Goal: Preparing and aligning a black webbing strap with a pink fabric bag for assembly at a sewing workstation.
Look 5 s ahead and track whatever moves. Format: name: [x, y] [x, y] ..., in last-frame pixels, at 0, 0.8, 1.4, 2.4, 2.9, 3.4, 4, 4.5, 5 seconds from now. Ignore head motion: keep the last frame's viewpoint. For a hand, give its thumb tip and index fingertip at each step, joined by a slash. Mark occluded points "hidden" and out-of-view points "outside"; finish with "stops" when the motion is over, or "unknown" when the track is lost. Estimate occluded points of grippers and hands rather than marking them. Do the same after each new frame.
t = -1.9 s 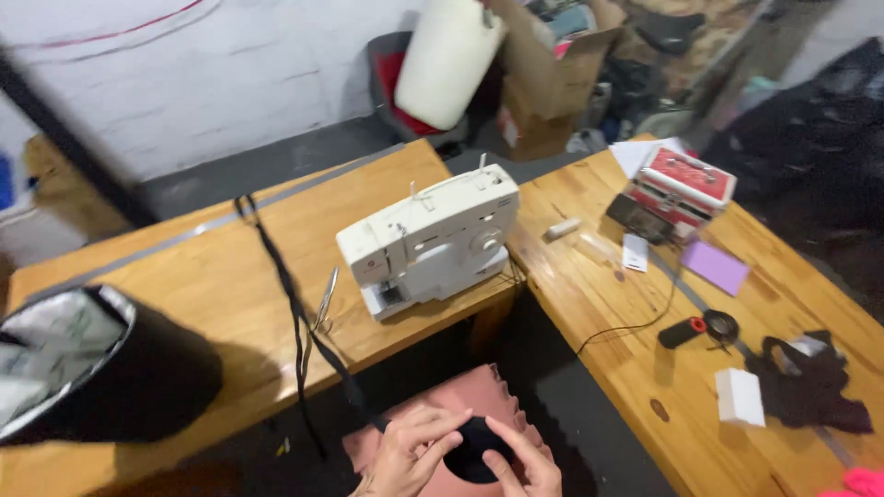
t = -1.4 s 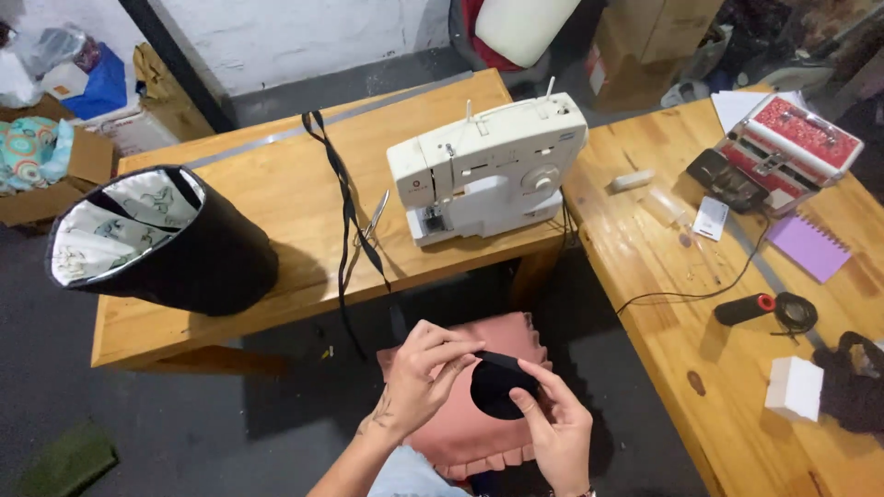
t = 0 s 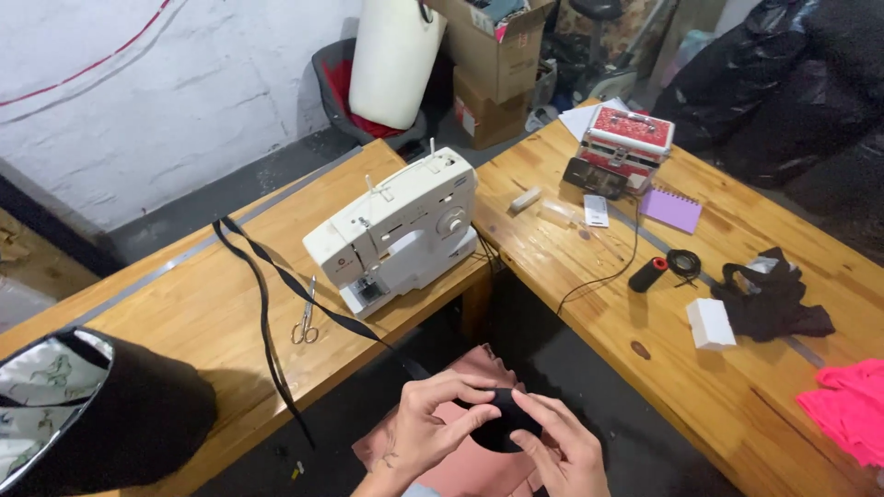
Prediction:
roll of black webbing strap: [503, 420] [559, 464] outside outside outside outside outside outside outside
left hand: [500, 409]/[495, 403] outside/[552, 423] outside/[440, 494] outside outside outside outside outside outside
right hand: [515, 431]/[514, 396] [571, 481]/[558, 457] outside outside outside outside outside outside outside

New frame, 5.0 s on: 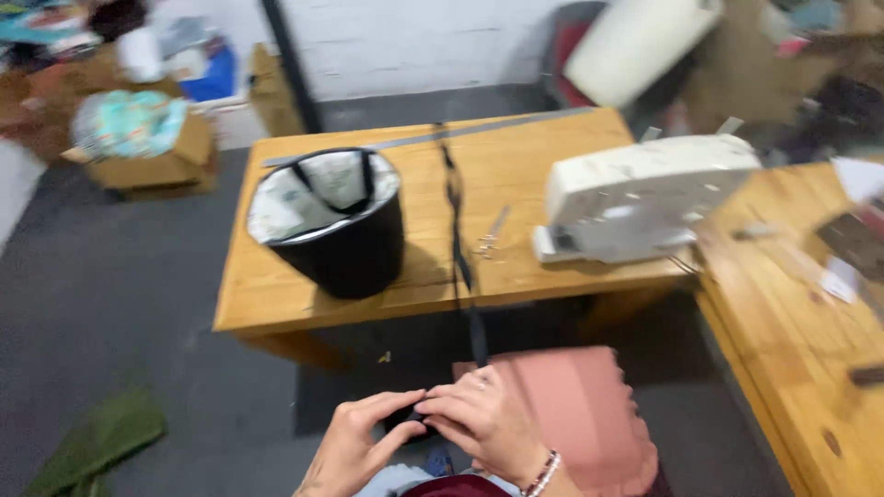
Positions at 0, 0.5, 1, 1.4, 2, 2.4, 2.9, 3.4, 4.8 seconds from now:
roll of black webbing strap: [409, 418] [453, 387] [455, 376] [459, 380] [467, 397] [476, 402] [469, 392] [475, 390] [491, 381]
left hand: [424, 430]/[425, 396] [443, 390]/[448, 368] [435, 374]/[433, 352] [457, 391]/[457, 354] [450, 392]/[457, 372] [466, 408]/[473, 385] [446, 394]/[450, 377] [473, 410]/[479, 382] [476, 398]/[468, 388]
right hand: [430, 417]/[419, 407] [504, 379]/[486, 361] [493, 390]/[485, 358] [494, 390]/[477, 367] [491, 411]/[491, 382] [496, 409]/[472, 389] [503, 404]/[492, 380] [521, 400]/[502, 382] [522, 401]/[524, 370]

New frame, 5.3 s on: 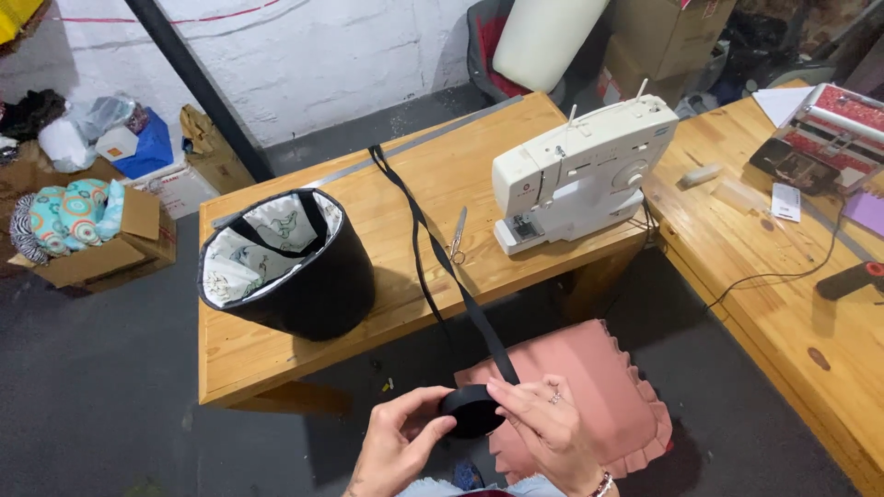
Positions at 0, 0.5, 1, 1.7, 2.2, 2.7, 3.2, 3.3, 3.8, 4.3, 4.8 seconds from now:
roll of black webbing strap: [471, 410] [461, 411] [452, 417] [464, 400] [463, 407] [461, 386] [488, 389] [498, 403] [563, 428] outside outside
left hand: [452, 420]/[454, 397] [467, 428]/[463, 397] [469, 425]/[468, 398] [452, 408]/[455, 383] [469, 417]/[469, 394] [450, 396]/[446, 372] [464, 398]/[460, 375] [491, 405]/[488, 380] [556, 423]/[551, 388] outside outside
right hand: [505, 408]/[492, 386] [498, 411]/[466, 399] [494, 411]/[467, 398] [497, 403]/[480, 383] [503, 399]/[487, 387] [505, 390]/[496, 371] [515, 400]/[513, 374] [528, 406]/[519, 380] [589, 424]/[576, 399] [584, 492]/[563, 462] outside

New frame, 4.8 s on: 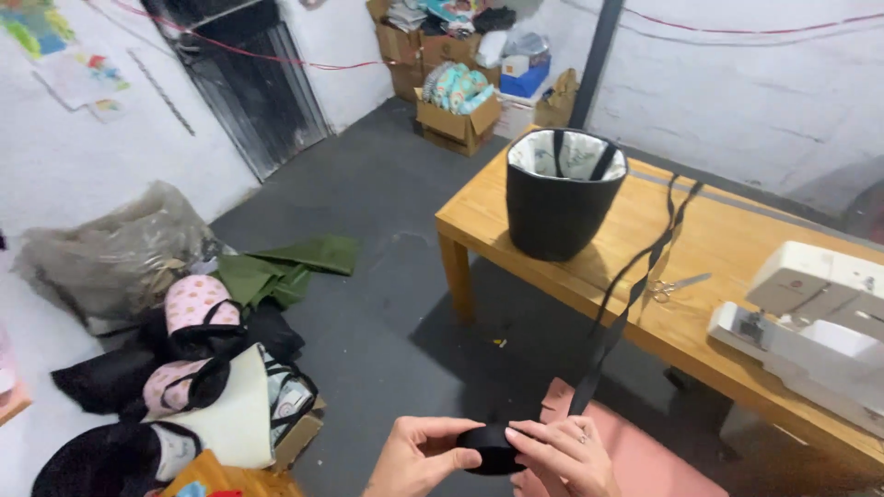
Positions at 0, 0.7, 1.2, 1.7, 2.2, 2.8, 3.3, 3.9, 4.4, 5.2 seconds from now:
roll of black webbing strap: [493, 449] outside outside outside outside outside outside outside outside outside
left hand: [482, 456]/[486, 429] outside outside outside outside/[545, 484] outside/[546, 477] outside outside/[543, 495] outside outside
right hand: [523, 455]/[508, 430] outside outside outside outside outside outside outside outside outside

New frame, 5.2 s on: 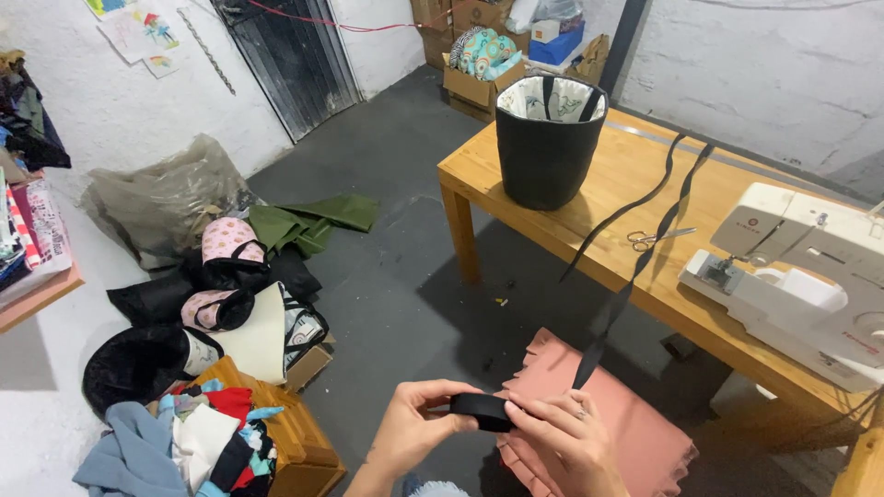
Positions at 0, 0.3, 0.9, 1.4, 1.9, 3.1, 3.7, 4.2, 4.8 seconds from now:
roll of black webbing strap: [482, 411] [487, 412] [490, 433] [481, 441] [482, 425] [489, 416] [490, 417] [502, 360] [482, 295]
left hand: [477, 421]/[482, 398] [466, 414]/[467, 400] [481, 450]/[497, 420] [479, 461]/[492, 434] [475, 436]/[478, 412] [471, 422]/[476, 402] [494, 423]/[502, 398] [474, 363]/[476, 345] [476, 294]/[488, 286]
right hand: [512, 433]/[507, 404] [521, 432]/[523, 402] [510, 446]/[489, 420] [522, 445]/[508, 428] [525, 427]/[517, 414] [505, 434]/[503, 412] [512, 435]/[507, 409] [528, 387]/[536, 359] [507, 314]/[498, 292]

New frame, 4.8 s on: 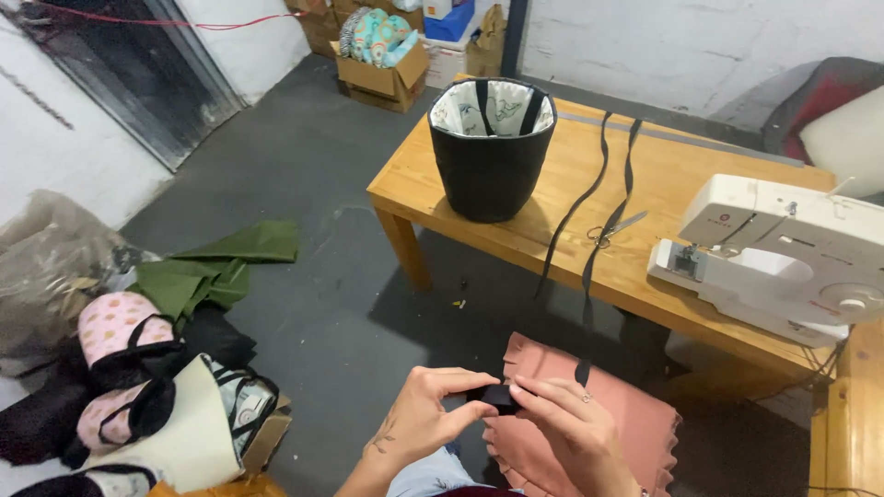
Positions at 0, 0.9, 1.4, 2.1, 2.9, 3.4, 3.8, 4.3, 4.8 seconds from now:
roll of black webbing strap: [496, 399] [439, 342] [450, 346] [434, 371] [458, 357] [453, 367] [455, 355] [459, 343] [464, 347]
left hand: [492, 405]/[502, 387] [418, 345]/[423, 325] [422, 345]/[448, 332] [425, 382]/[441, 356] [441, 358]/[440, 331] [456, 379]/[467, 350] [445, 355]/[454, 340] [434, 342]/[440, 325] [440, 342]/[457, 332]
right hand: [529, 411]/[513, 389] [475, 369]/[475, 347] [470, 382]/[481, 360] [487, 399]/[480, 379] [483, 383]/[486, 363] [481, 379]/[464, 367] [498, 377]/[489, 357] [502, 369]/[497, 349] [474, 380]/[495, 349]

